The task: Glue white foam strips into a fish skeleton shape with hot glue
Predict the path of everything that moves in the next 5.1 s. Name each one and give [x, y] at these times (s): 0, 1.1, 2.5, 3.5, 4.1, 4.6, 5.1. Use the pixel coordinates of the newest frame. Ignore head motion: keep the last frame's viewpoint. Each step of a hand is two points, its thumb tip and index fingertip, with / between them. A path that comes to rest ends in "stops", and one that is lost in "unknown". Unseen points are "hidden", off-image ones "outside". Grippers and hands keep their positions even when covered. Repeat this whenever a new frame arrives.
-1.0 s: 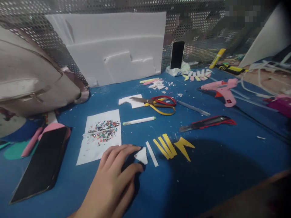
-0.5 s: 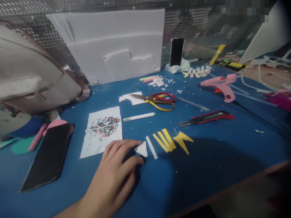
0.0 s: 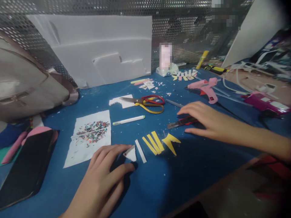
left hand: [119, 173]/[134, 170] [132, 164]/[142, 143] [139, 158]/[139, 129] unknown
right hand: [185, 128]/[180, 116] [171, 157]/[158, 129] [149, 165]/[142, 137] [148, 169]/[141, 141] [156, 157]/[147, 135] [149, 166]/[142, 139] [151, 163]/[142, 139]

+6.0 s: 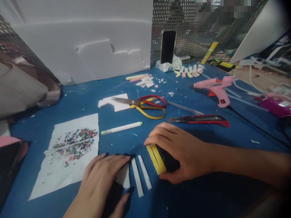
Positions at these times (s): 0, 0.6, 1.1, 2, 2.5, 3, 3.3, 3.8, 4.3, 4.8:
foam strip: [154, 160] [155, 161] [153, 165] stops
right hand: [161, 176]/[148, 146] [165, 170]/[147, 152] [162, 180]/[146, 152] [159, 187]/[146, 150] [163, 183]/[147, 144] [168, 175]/[156, 143] [168, 174]/[158, 143] [165, 175]/[152, 146] [167, 173]/[153, 145] [166, 182]/[149, 145]

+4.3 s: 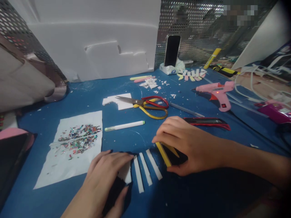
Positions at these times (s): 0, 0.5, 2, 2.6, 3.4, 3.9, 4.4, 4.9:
foam strip: [163, 154] [161, 156] [158, 157] [160, 159] stops
left hand: [122, 181]/[133, 161] [123, 180]/[134, 162] [123, 179]/[134, 161] [121, 181]/[134, 161] [121, 181]/[135, 161] [122, 179]/[134, 161] [135, 193]/[133, 155] [136, 184]/[138, 148]
right hand: [167, 170]/[155, 143] [166, 179]/[151, 143] [165, 174]/[154, 144] [176, 165]/[164, 132] [172, 163]/[166, 148] [173, 164]/[164, 148] [173, 177]/[155, 145] [167, 176]/[151, 147]

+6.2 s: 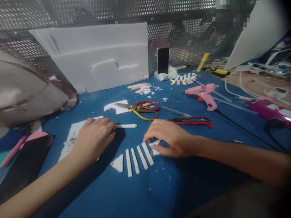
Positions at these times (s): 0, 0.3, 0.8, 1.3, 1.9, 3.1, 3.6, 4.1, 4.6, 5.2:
left hand: [114, 131]/[113, 131] [112, 130]/[113, 131] [112, 126]/[113, 127] [135, 140]/[137, 142] [133, 139]/[132, 142] [116, 153]/[120, 143] [114, 155]/[117, 155] [101, 166]/[114, 165] [103, 163]/[115, 164] [96, 173]/[115, 166]
right hand: [153, 147]/[146, 142] [152, 146]/[146, 143] [153, 137]/[147, 134] [150, 136]/[142, 121] [153, 136]/[149, 133] [154, 150]/[154, 149] [154, 150]/[154, 149] [158, 144]/[159, 144] [157, 141]/[159, 140] [158, 141]/[160, 141]

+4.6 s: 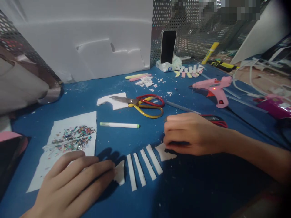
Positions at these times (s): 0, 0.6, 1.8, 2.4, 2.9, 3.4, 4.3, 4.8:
pink hot glue gun: [215, 87] [215, 87] [215, 87] [215, 87] [215, 87] [214, 87] [219, 84] [228, 79]
left hand: [98, 177]/[114, 175] [89, 193]/[114, 178] [99, 172]/[110, 171] [106, 171]/[113, 174] [103, 176]/[116, 173] [103, 177]/[117, 173] [122, 189]/[122, 161] [118, 199]/[113, 173]
right hand: [168, 145]/[169, 144] [168, 145]/[169, 145] [253, 88]/[252, 96] [209, 97]/[212, 98] [209, 96]/[207, 97] [208, 95]/[205, 95] [213, 90]/[207, 94] [218, 86]/[212, 92]

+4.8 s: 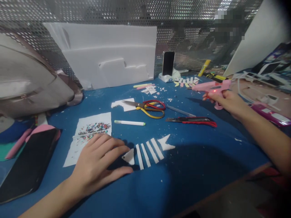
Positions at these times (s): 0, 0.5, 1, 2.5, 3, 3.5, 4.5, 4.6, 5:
pink hot glue gun: [214, 89] [168, 128] [146, 135] [145, 136] [145, 135] [145, 137] [146, 135] [147, 136] [146, 140]
left hand: [132, 168]/[129, 151] [119, 200]/[125, 195] [118, 185]/[125, 170] [115, 178]/[124, 166] [116, 177]/[125, 165] [117, 175]/[126, 163] [117, 174]/[126, 163] [117, 175]/[125, 163] [115, 174]/[122, 166]
right hand: [207, 94]/[203, 99] [172, 142]/[161, 142] [149, 146]/[133, 144] [147, 147]/[132, 145] [146, 146]/[133, 146] [148, 147]/[132, 145] [148, 146]/[135, 146] [149, 148]/[133, 143] [152, 153]/[136, 151]

